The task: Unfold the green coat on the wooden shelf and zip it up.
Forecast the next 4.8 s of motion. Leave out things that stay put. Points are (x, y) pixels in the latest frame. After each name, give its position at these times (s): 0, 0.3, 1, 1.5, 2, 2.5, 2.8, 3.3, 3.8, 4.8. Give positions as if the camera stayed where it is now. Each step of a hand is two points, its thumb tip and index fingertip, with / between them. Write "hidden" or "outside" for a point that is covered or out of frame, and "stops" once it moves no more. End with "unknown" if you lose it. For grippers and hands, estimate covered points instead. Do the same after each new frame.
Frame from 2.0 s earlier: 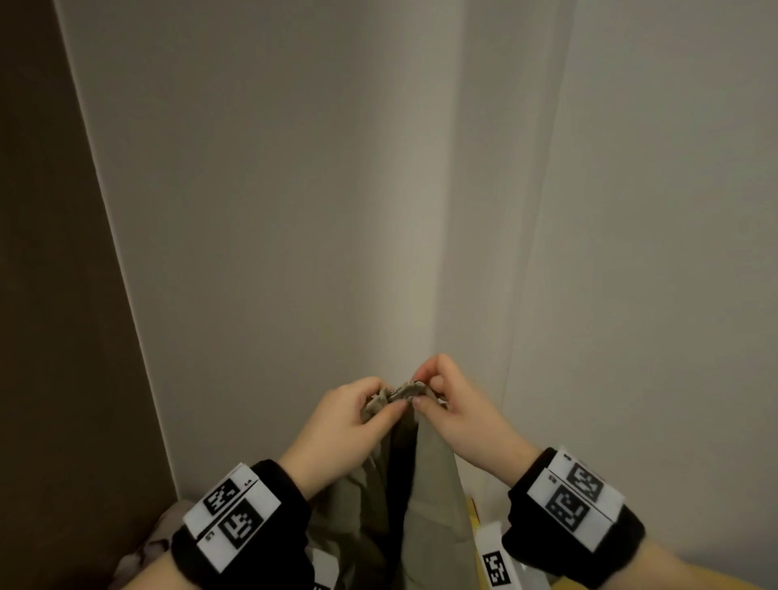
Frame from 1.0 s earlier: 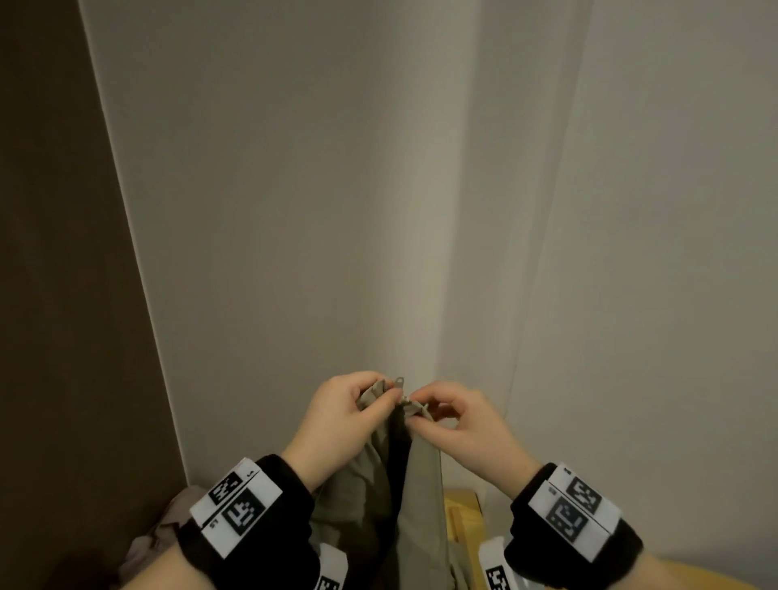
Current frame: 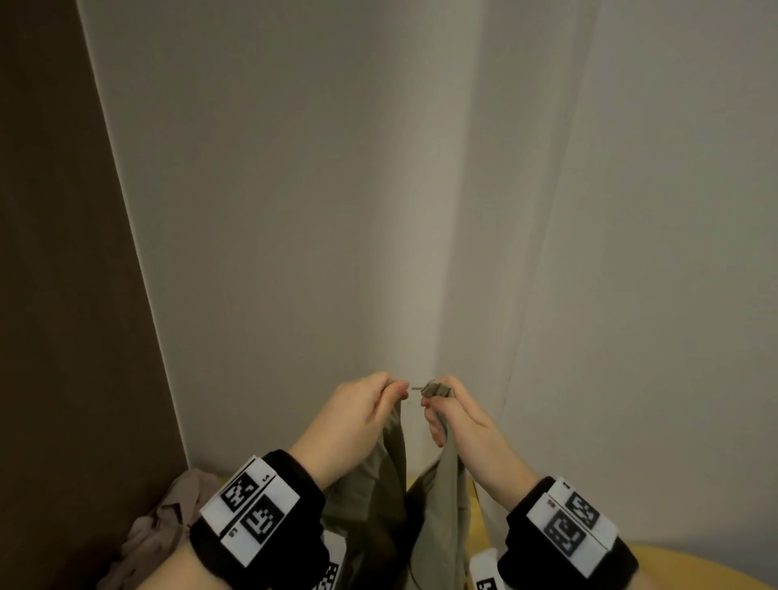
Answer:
green zip-up coat: (399, 511) (412, 518) (415, 520) (409, 525) (407, 528) (409, 528) (404, 526) (408, 531) (414, 528) (434, 512)
left hand: (404, 379)/(412, 391) (386, 366)/(380, 392) (414, 408)/(415, 421) (410, 408)/(420, 415) (409, 407)/(417, 414) (402, 399)/(411, 407) (401, 405)/(408, 411) (412, 417)/(418, 415) (415, 429)/(401, 428) (418, 423)/(407, 447)
right hand: (428, 394)/(422, 409) (446, 369)/(437, 387) (427, 384)/(422, 399) (424, 388)/(415, 399) (423, 392)/(420, 405) (419, 407)/(419, 417) (413, 410)/(414, 412) (406, 401)/(407, 435) (416, 419)/(410, 432) (457, 372)/(452, 395)

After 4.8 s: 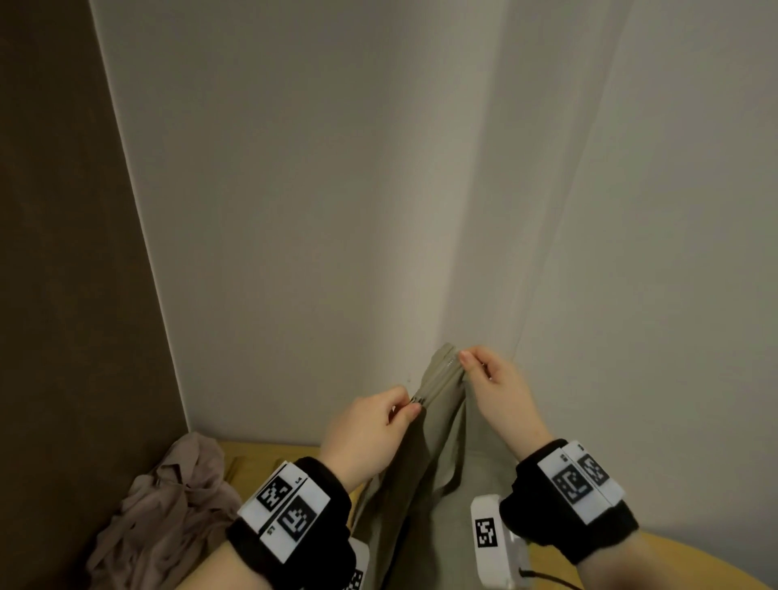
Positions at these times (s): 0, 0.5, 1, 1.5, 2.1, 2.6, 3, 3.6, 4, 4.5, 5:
green zip-up coat: (432, 487) (434, 470) (409, 472) (409, 526) (425, 488) (424, 476) (390, 491) (389, 475) (407, 465) (416, 478) (417, 473)
left hand: (420, 399)/(407, 422) (383, 384)/(368, 407) (333, 365)/(323, 387) (402, 401)/(389, 420) (350, 377)/(338, 396) (328, 326)/(318, 347) (408, 357)/(390, 371) (375, 405)/(359, 435) (353, 391)/(354, 410) (384, 419)/(364, 370) (392, 414)/(350, 399)
right hand: (463, 350)/(456, 373) (539, 336)/(525, 349) (611, 370)/(593, 384) (392, 446)/(388, 423) (488, 392)/(493, 398) (539, 424)/(534, 417) (409, 404)/(408, 406) (420, 361)/(421, 379) (474, 343)/(476, 354) (496, 362)/(511, 368) (502, 342)/(516, 355)

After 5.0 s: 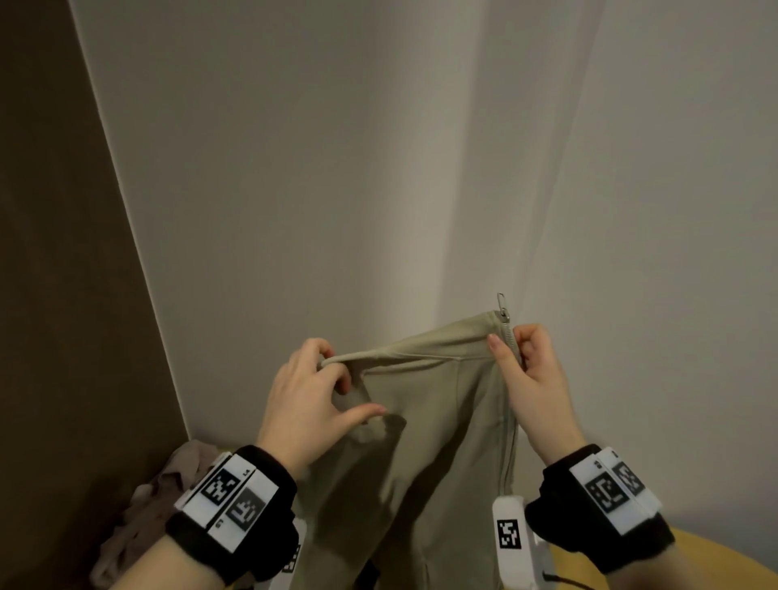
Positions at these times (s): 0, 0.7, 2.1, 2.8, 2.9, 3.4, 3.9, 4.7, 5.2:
green zip-up coat: (411, 468) (421, 474) (365, 485) (361, 484) (357, 475) (371, 469) (375, 456) (398, 481) (414, 498)
left hand: (385, 411)/(344, 398) (377, 403)/(339, 411) (368, 358)/(357, 377) (370, 387)/(396, 381) (360, 369)/(387, 355) (339, 360)/(364, 350) (296, 330)/(299, 323) (308, 356)/(320, 364) (329, 395)/(330, 409)
right hand: (490, 336)/(505, 348) (491, 341)/(504, 358) (402, 426)/(399, 422) (430, 380)/(408, 381) (404, 418)/(392, 410) (440, 393)/(462, 393) (498, 389)/(505, 390) (536, 411)/(528, 401) (508, 405)/(507, 420)

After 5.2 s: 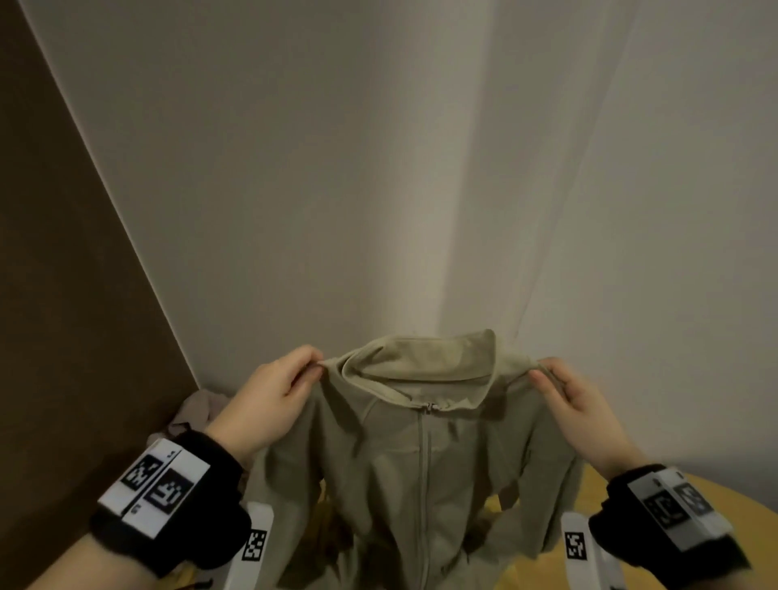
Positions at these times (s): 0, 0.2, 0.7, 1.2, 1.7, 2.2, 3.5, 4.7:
green zip-up coat: (419, 474) (424, 481) (425, 482) (425, 495) (420, 508) (398, 515) (392, 494) (385, 579)
left hand: (323, 363)/(325, 377) (334, 385)/(337, 396) (362, 392)/(336, 432) (345, 394)/(350, 408) (356, 398)/(331, 432) (325, 398)/(326, 408) (287, 405)/(284, 400) (284, 507)/(280, 505)
right hand: (529, 373)/(526, 388) (528, 384)/(527, 402) (525, 390)/(517, 405) (516, 394)/(506, 399) (504, 408)/(496, 415) (468, 401)/(465, 426) (523, 413)/(513, 421) (486, 498)/(490, 504)

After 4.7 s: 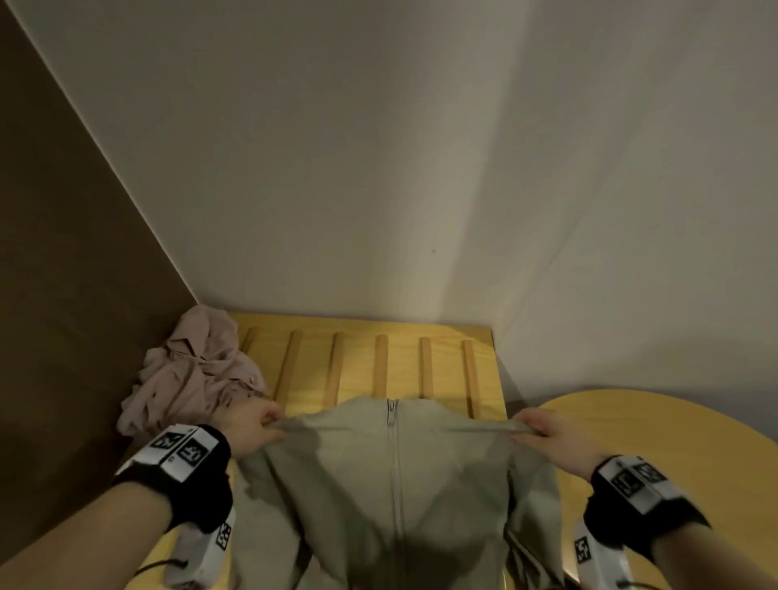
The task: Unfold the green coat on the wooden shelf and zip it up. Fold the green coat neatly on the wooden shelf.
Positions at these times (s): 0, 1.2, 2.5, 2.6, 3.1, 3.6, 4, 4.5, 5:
green zip-up coat: (396, 505) (400, 459) (393, 505) (392, 494) (393, 497) (391, 494) stops
left hand: (290, 432)/(286, 429) (318, 518)/(316, 525) (307, 577)/(299, 556) (300, 584)/(295, 568) (299, 589)/(288, 578) (270, 567)/(261, 584) (261, 580)/(268, 569) (268, 577)/(262, 557) (238, 578)/(270, 531)
right hand: (507, 433)/(510, 437) (479, 535)/(481, 533) (465, 525)/(470, 529) (465, 549)/(468, 554) (467, 552)/(473, 544) (462, 548)/(486, 537) (475, 513)/(491, 537) (483, 501)/(508, 516) (469, 537)/(472, 537)

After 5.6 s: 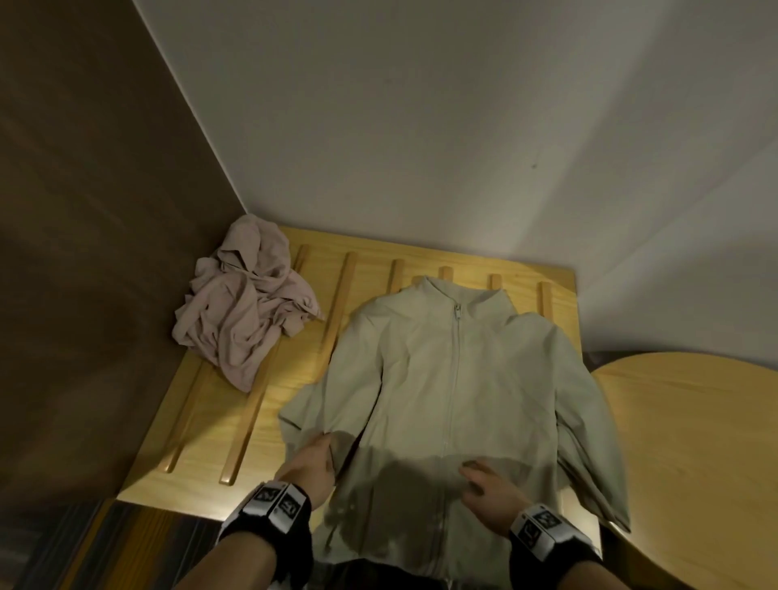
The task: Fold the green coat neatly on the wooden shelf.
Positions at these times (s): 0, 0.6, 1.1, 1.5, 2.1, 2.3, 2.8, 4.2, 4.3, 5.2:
green zip-up coat: (452, 428) (442, 430) (440, 428) (438, 424) (435, 435) (435, 433) (433, 428) (441, 424) stops
left hand: (326, 455)/(332, 426) (251, 378)/(236, 370) (270, 431)/(258, 436) (249, 390)/(247, 396) (299, 381)/(291, 377) (347, 401)/(336, 393) (349, 434)/(342, 401) (345, 418)/(352, 408) (352, 429)/(355, 423) (340, 410)/(327, 408)
right hand: (460, 486)/(456, 457) (442, 488)/(436, 465) (447, 499)/(443, 467) (445, 508)/(443, 470) (407, 468)/(399, 421) (334, 442)/(348, 387) (355, 378)/(356, 341) (505, 388)/(515, 364) (519, 397)/(523, 375) (559, 385)/(555, 386)

